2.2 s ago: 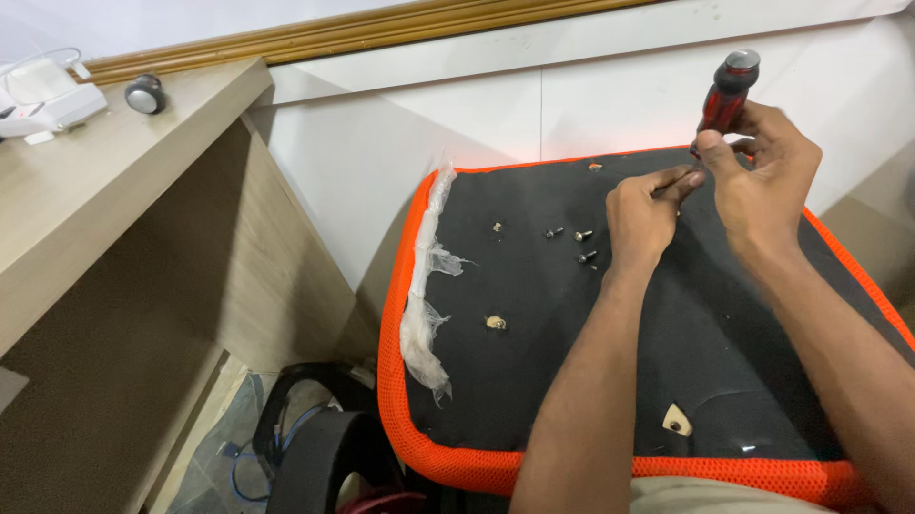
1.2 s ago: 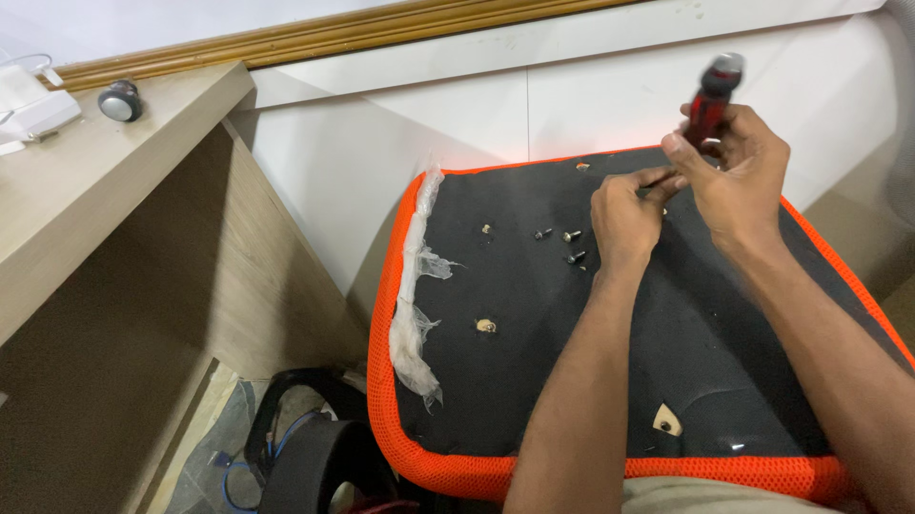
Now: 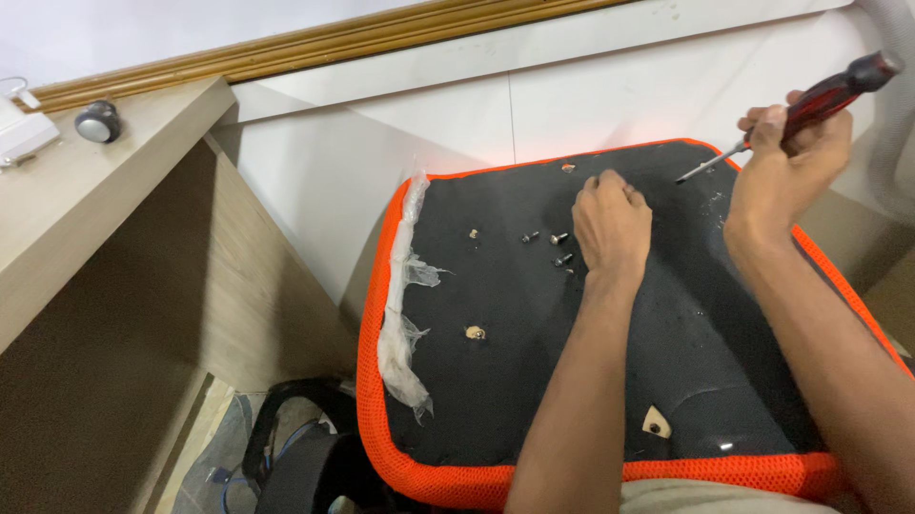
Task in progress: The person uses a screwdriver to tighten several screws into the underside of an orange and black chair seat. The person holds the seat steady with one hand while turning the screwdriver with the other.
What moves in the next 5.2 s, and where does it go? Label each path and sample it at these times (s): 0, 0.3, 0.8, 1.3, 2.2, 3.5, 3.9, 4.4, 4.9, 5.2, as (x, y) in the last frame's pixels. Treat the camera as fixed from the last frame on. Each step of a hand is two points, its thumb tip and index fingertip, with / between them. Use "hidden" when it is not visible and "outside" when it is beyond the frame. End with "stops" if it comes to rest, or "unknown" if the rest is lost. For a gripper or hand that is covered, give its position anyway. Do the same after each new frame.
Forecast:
red and black screwdriver: (798, 117) (790, 117) (765, 126) (755, 119) (656, 95) (613, 97) (594, 95) (599, 95) (589, 98) (586, 93)
dark metal screw: (643, 220) (642, 231) (640, 250) stops
left hand: (629, 188)/(623, 193) (621, 212)/(610, 216) (580, 183)/(570, 173) (564, 164)/(561, 161) (556, 171)/(562, 177) (564, 179)/(581, 165) (580, 164)/(581, 159) (590, 165)/(584, 169) (585, 159)/(585, 162) (586, 155)/(584, 155)
right hand: (774, 117)/(791, 105) (768, 115)/(786, 105) (745, 119)/(757, 109) (733, 113)/(744, 104) (641, 87)/(650, 88) (591, 103)/(613, 94) (575, 112)/(590, 107) (598, 107)/(584, 100) (579, 118)/(584, 105) (588, 113)/(583, 96)

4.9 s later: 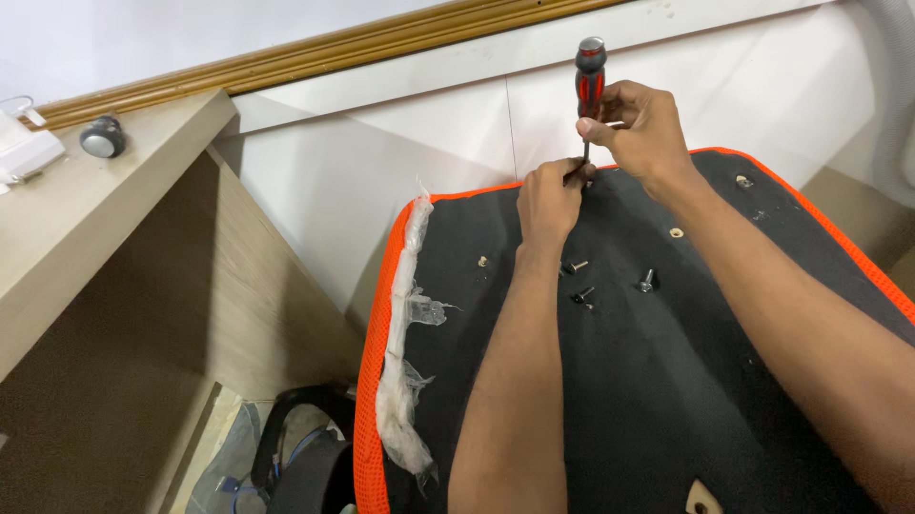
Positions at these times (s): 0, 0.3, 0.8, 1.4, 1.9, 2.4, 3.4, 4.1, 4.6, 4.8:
left hand: (587, 166)/(587, 169) (588, 162)/(587, 160) (586, 160)/(592, 156) (592, 162)/(595, 162) (589, 162)/(592, 167) (586, 151)/(590, 137) (591, 146)/(597, 137) (596, 156)/(595, 150) stops
right hand: (580, 124)/(584, 110) (589, 118)/(583, 101) (595, 108)/(586, 94) (594, 110)/(591, 93) (601, 101)/(592, 83) (592, 109)/(587, 90) (601, 104)/(591, 92) (591, 111)/(591, 91) stops

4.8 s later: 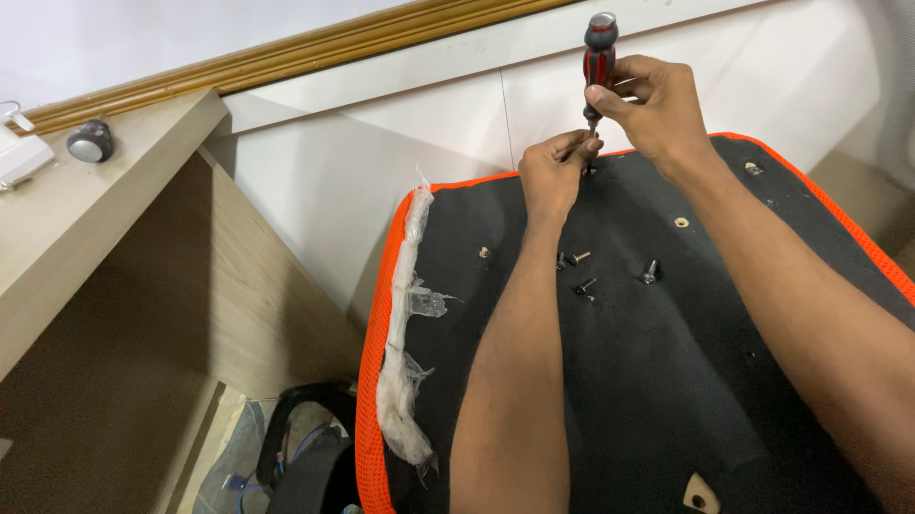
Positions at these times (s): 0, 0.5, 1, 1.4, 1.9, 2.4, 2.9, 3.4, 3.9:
right hand: (591, 92)/(594, 79) (599, 95)/(581, 83) (595, 90)/(586, 71) (591, 89)/(594, 68) (590, 92)/(606, 61) (586, 93)/(589, 73) (591, 91)/(584, 71) (603, 86)/(593, 65) (600, 88)/(595, 63)

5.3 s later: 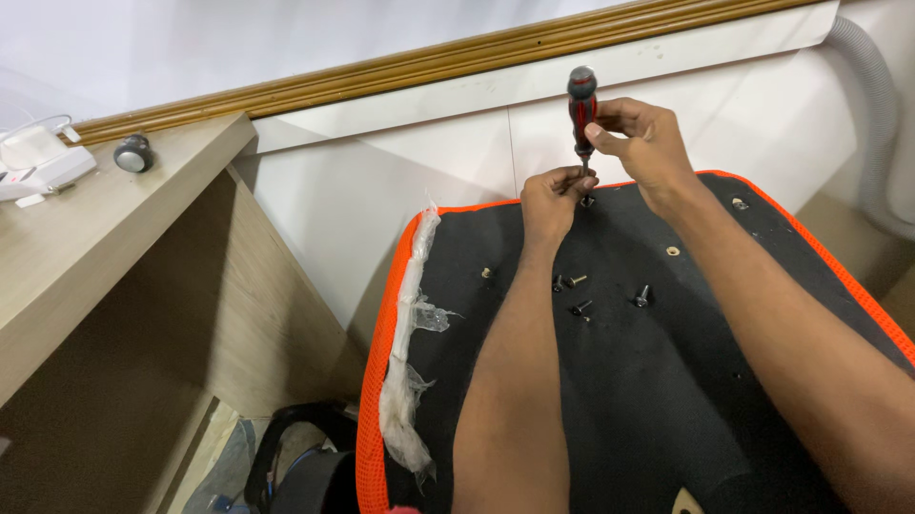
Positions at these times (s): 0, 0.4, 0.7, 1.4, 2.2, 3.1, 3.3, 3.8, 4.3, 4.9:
red and black screwdriver: (583, 124) (576, 127) (584, 124) (592, 121) (602, 117) (599, 118) (613, 115) (598, 116) (588, 122) (599, 118)
right hand: (589, 133)/(584, 117) (577, 142)/(587, 117) (579, 142)/(586, 125) (587, 134)/(593, 112) (601, 123)/(594, 106) (591, 126)/(589, 106) (594, 124)/(601, 108) (592, 126)/(584, 111) (595, 129)/(583, 115) (608, 124)/(595, 112)

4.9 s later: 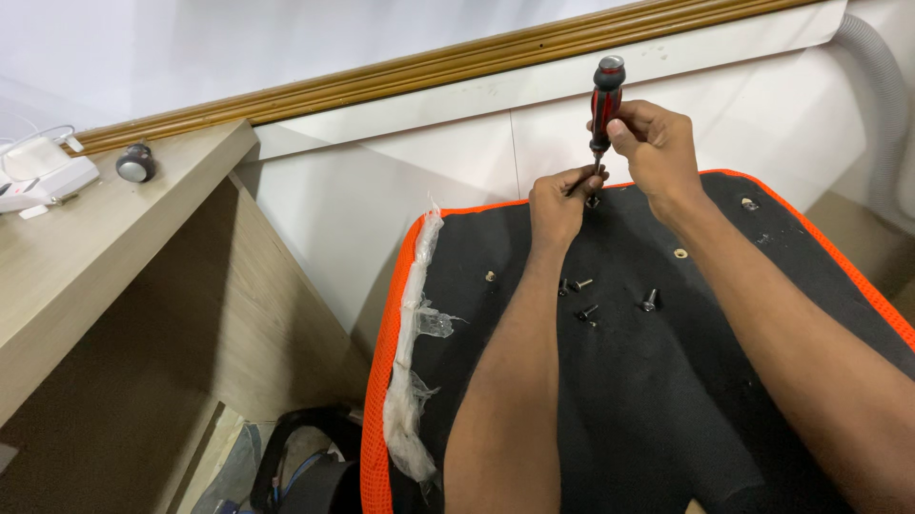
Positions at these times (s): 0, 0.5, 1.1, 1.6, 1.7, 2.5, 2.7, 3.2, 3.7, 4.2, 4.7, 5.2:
right hand: (612, 125)/(599, 112) (592, 137)/(593, 119) (594, 134)/(597, 116) (602, 127)/(593, 112) (599, 130)/(601, 112) (601, 132)/(600, 116) (605, 127)/(594, 115) (588, 136)/(593, 120) (587, 134)/(601, 120) (585, 134)/(592, 116) (601, 125)/(586, 116) (600, 122)/(591, 110)

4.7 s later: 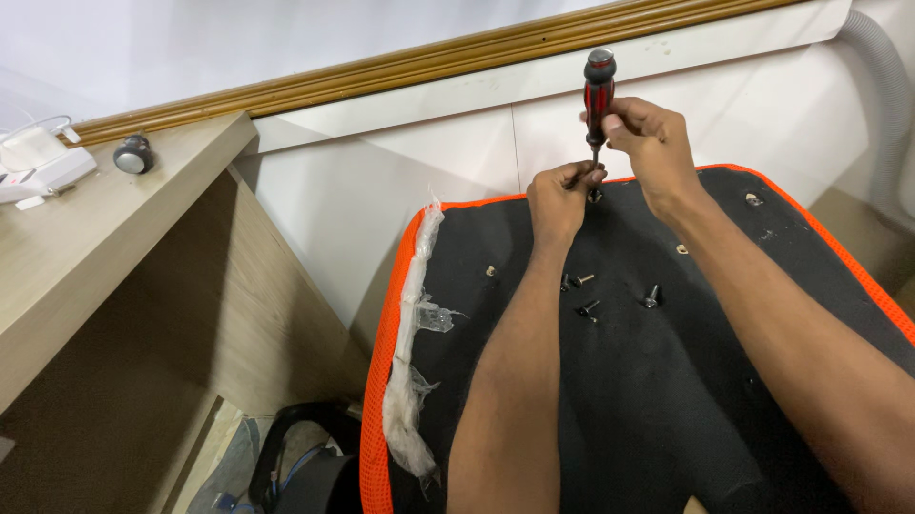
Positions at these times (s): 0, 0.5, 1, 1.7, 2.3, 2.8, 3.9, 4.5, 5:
right hand: (604, 119)/(589, 111) (603, 117)/(594, 104) (605, 121)/(607, 96) (607, 118)/(602, 101) (602, 115)/(599, 101) (602, 122)/(600, 110) (599, 116)/(603, 100) stops

